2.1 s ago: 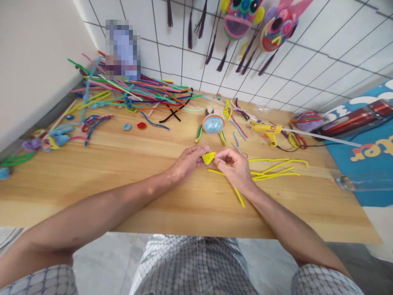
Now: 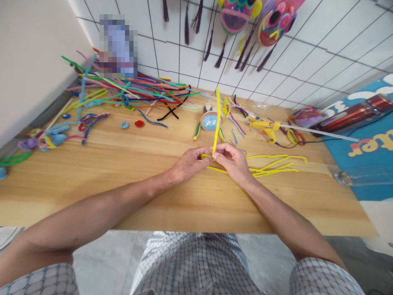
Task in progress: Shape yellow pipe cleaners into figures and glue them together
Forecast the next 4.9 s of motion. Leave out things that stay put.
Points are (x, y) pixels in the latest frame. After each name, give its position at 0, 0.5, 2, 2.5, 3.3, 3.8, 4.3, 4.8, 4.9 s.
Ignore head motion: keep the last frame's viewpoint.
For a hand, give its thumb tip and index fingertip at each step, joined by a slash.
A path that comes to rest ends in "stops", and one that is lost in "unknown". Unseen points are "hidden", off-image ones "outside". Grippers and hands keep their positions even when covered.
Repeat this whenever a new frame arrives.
left hand: (211, 161)/(210, 162) (207, 153)/(207, 155) (214, 154)/(208, 155) (214, 153)/(209, 150) (216, 158)/(212, 158) (206, 156)/(210, 156) (209, 152)/(208, 155) (213, 150)/(209, 155) (213, 151)/(208, 155)
right hand: (212, 154)/(211, 152) (211, 157)/(207, 155) (215, 156)/(213, 156) (215, 154)/(216, 154) (215, 154)/(216, 157) (220, 148)/(213, 156) (210, 157)/(211, 156) (216, 156)/(212, 157) (216, 156)/(212, 158)

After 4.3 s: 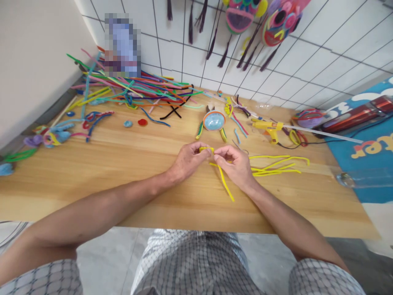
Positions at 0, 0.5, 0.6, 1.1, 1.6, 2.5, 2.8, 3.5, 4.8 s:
yellow pipe cleaner with coiled end: (210, 151) (210, 153) (210, 154) (212, 159) (214, 153) (214, 155) (215, 154) (220, 157) (216, 152)
left hand: (211, 151)/(211, 154) (216, 149)/(211, 154) (216, 150)/(211, 154) (218, 154)/(212, 152) (217, 151)/(212, 150) (218, 153)/(211, 154) (219, 153)/(213, 153) (221, 158)/(216, 159) (216, 154)/(215, 145)
right hand: (213, 156)/(214, 155) (219, 155)/(215, 157) (219, 155)/(215, 157) (222, 151)/(221, 150) (214, 154)/(215, 156) (214, 155)/(217, 159) (215, 154)/(218, 158) (216, 150)/(221, 154) (218, 154)/(213, 152)

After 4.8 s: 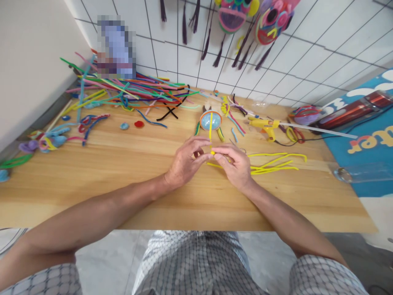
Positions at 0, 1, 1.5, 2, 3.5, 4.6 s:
yellow pipe cleaner with coiled end: (212, 152) (218, 152) (217, 155) (216, 162) (212, 158) (213, 159)
left hand: (213, 154)/(211, 145) (213, 158)/(214, 160) (215, 153)/(213, 153) (219, 159)/(209, 157) (215, 151)/(208, 155) (213, 153)/(207, 156)
right hand: (215, 154)/(210, 152) (219, 149)/(219, 151) (217, 151)/(219, 155) (211, 154)/(214, 158) (211, 154)/(213, 151) (213, 152)/(212, 153)

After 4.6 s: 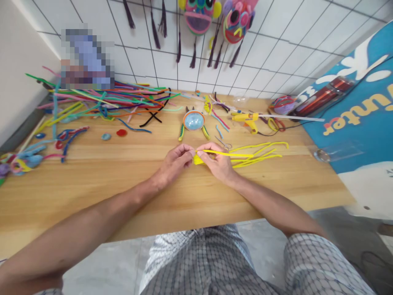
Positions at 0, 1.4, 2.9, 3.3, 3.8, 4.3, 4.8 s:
yellow pipe cleaner with coiled end: (198, 158) (201, 152) (188, 148) stops
scissors with red and yellow handles: (274, 123) (274, 123) (274, 123) (274, 123) (274, 123) (280, 117) (337, 115)
left hand: (197, 152)/(193, 155) (202, 157)/(199, 154) (192, 146)/(186, 147) stops
right hand: (197, 151)/(197, 152) (210, 140)/(199, 142) (249, 139)/(248, 138) (255, 151)/(255, 150) unknown

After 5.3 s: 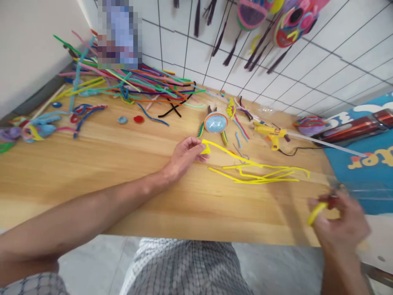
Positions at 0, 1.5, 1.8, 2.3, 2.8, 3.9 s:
yellow pipe cleaner with coiled end: (206, 147) (213, 156) (212, 156) (211, 154) (210, 155) (216, 160)
scissors with red and yellow handles: (329, 203) (224, 160) (224, 159) (236, 161) (307, 176) (312, 172)
left hand: (209, 146)/(200, 145) (217, 155)/(208, 155) (217, 155)/(208, 155) (216, 155)/(210, 149) (213, 155)/(208, 151) (220, 161)/(210, 156)
right hand: (296, 193)/(310, 182) (225, 161)/(220, 151) (224, 162)/(221, 153) (232, 165)/(230, 154) (299, 179)/(300, 172) (239, 173)/(238, 161)

